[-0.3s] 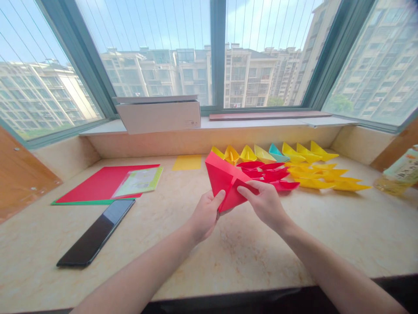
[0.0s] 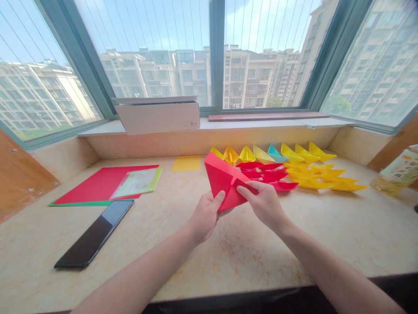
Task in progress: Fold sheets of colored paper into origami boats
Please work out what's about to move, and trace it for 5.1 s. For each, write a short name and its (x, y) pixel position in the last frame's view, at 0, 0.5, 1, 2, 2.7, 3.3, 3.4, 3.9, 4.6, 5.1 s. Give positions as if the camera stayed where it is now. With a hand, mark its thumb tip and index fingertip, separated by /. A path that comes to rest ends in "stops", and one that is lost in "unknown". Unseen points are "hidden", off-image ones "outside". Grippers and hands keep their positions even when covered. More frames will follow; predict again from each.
red paper sheet folded into origami: (228, 183) (228, 182) (228, 177) (236, 191) (234, 192) (236, 190) (235, 191) (238, 191) (250, 206) (232, 192)
left hand: (228, 191)/(234, 190) (227, 194)/(233, 188) (223, 191)/(226, 187) (223, 191)/(225, 194) (223, 191)/(233, 194) (233, 197)/(241, 206) (233, 197)/(237, 207) (233, 199)/(240, 210) (227, 205)/(238, 208) (235, 204)/(231, 204)
right hand: (239, 188)/(236, 191) (238, 188)/(237, 188) (238, 190)/(237, 186) (238, 190)/(252, 165) (237, 188)/(243, 175) (241, 183)/(239, 180) (241, 184)/(237, 179) (243, 182)/(238, 178) (249, 198)/(242, 194) (237, 191)/(237, 170)

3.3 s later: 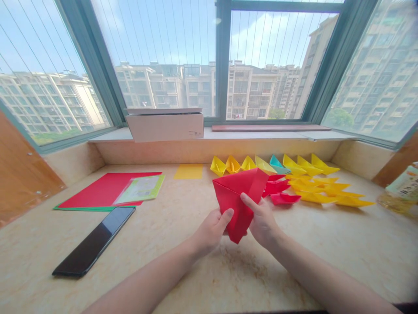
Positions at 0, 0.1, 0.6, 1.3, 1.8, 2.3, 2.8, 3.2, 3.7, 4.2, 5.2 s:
red paper sheet folded into origami: (238, 201) (237, 202) (239, 202) (252, 219) (233, 203) (221, 199) (227, 204) (224, 202) (227, 197) (225, 207) (225, 201)
left hand: (234, 208)/(242, 218) (235, 209)/(239, 219) (235, 210)/(242, 222) (229, 216)/(239, 220) (236, 216)/(232, 215) (227, 205)/(227, 211) (226, 207)/(226, 220) (229, 209)/(229, 214) (235, 203)/(233, 198) (219, 194)/(228, 198) (230, 206)/(230, 194)
right hand: (243, 194)/(241, 190) (242, 195)/(239, 189) (244, 194)/(240, 189) (250, 210)/(244, 205) (238, 202)/(239, 181) (230, 196)/(228, 178) (229, 200)/(232, 195) (230, 202)/(228, 200) (231, 197)/(232, 182) (228, 203)/(224, 185) (233, 196)/(230, 186)

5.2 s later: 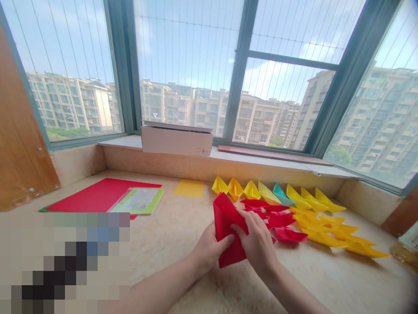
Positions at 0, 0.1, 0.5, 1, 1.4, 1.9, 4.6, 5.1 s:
red paper sheet folded into origami: (229, 229) (228, 228) (219, 219) (223, 226) (228, 218) (236, 217) (219, 244) (220, 245)
left hand: (236, 235)/(234, 221) (235, 236)/(233, 220) (227, 221)/(226, 218) (215, 212)/(225, 211) (212, 210)/(221, 207) (217, 209)/(204, 192) (213, 276)/(220, 249) (211, 262)/(218, 255)
right hand: (238, 223)/(235, 211) (237, 225)/(232, 216) (235, 234)/(218, 217) (239, 227)/(229, 212) (250, 213)/(259, 194) (255, 212)/(264, 195) (242, 275)/(226, 255) (245, 268)/(235, 272)

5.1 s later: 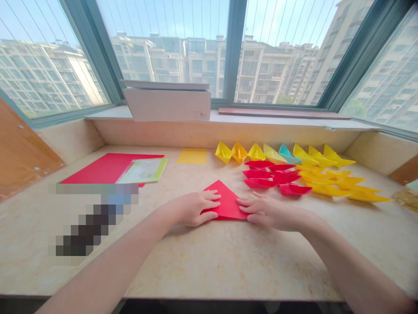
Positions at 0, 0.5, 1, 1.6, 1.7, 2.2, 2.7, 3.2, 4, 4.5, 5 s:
red paper sheet folded into origami: (224, 202) (221, 202) (217, 201) (215, 198) (217, 197) (222, 182) (226, 175) (216, 198) (217, 198) (218, 204) (220, 207)
left hand: (216, 216)/(223, 210) (201, 218)/(213, 206) (202, 200)/(207, 203) (202, 198)/(208, 196) (202, 203)/(207, 198) (196, 174)/(204, 167) (197, 191)/(208, 179) (210, 196)/(211, 176) (209, 192)/(211, 184) (208, 199)/(213, 189) (210, 209)/(221, 209)
right hand: (248, 219)/(239, 222) (249, 207)/(241, 208) (241, 201)/(245, 210) (238, 199)/(238, 198) (239, 203)/(236, 197) (250, 185)/(247, 176) (255, 183)/(251, 174) (245, 200)/(238, 198) (245, 195)/(238, 192) (251, 209)/(235, 203) (253, 212)/(241, 213)

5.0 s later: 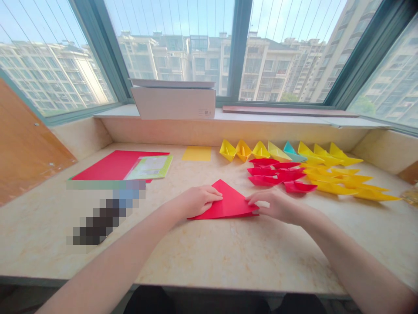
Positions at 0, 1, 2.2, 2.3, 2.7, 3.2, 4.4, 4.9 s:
red paper sheet folded into origami: (225, 202) (224, 200) (223, 202) (223, 202) (223, 198) (223, 197) (233, 178) (234, 174)
left hand: (215, 204)/(226, 205) (213, 219)/(226, 207) unknown
right hand: (257, 208)/(246, 208) (249, 204)/(248, 212) (245, 197)/(246, 200) (246, 197)/(247, 200) (250, 197)/(249, 200) (247, 197)/(248, 195) (253, 181)/(250, 182) (253, 187)/(250, 172)

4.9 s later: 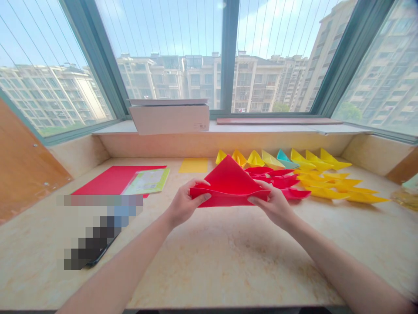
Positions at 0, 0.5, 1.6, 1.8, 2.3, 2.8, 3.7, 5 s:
red paper sheet folded into origami: (229, 185) (230, 187) (227, 207) (224, 189) (236, 194) (242, 200) (234, 202) (216, 188)
left hand: (211, 194)/(208, 188) (214, 195)/(213, 184) (225, 210)/(229, 207) (223, 195)/(225, 192) (238, 204)/(236, 197) (242, 210)/(242, 204) (233, 208)/(229, 210) (203, 179)/(211, 182)
right hand: (248, 197)/(245, 182) (250, 193)/(246, 189) (248, 194)/(243, 192) (251, 184)/(247, 175) (242, 194)/(238, 188) (253, 185)/(247, 183) (261, 178)/(255, 175) (244, 212)/(232, 209)

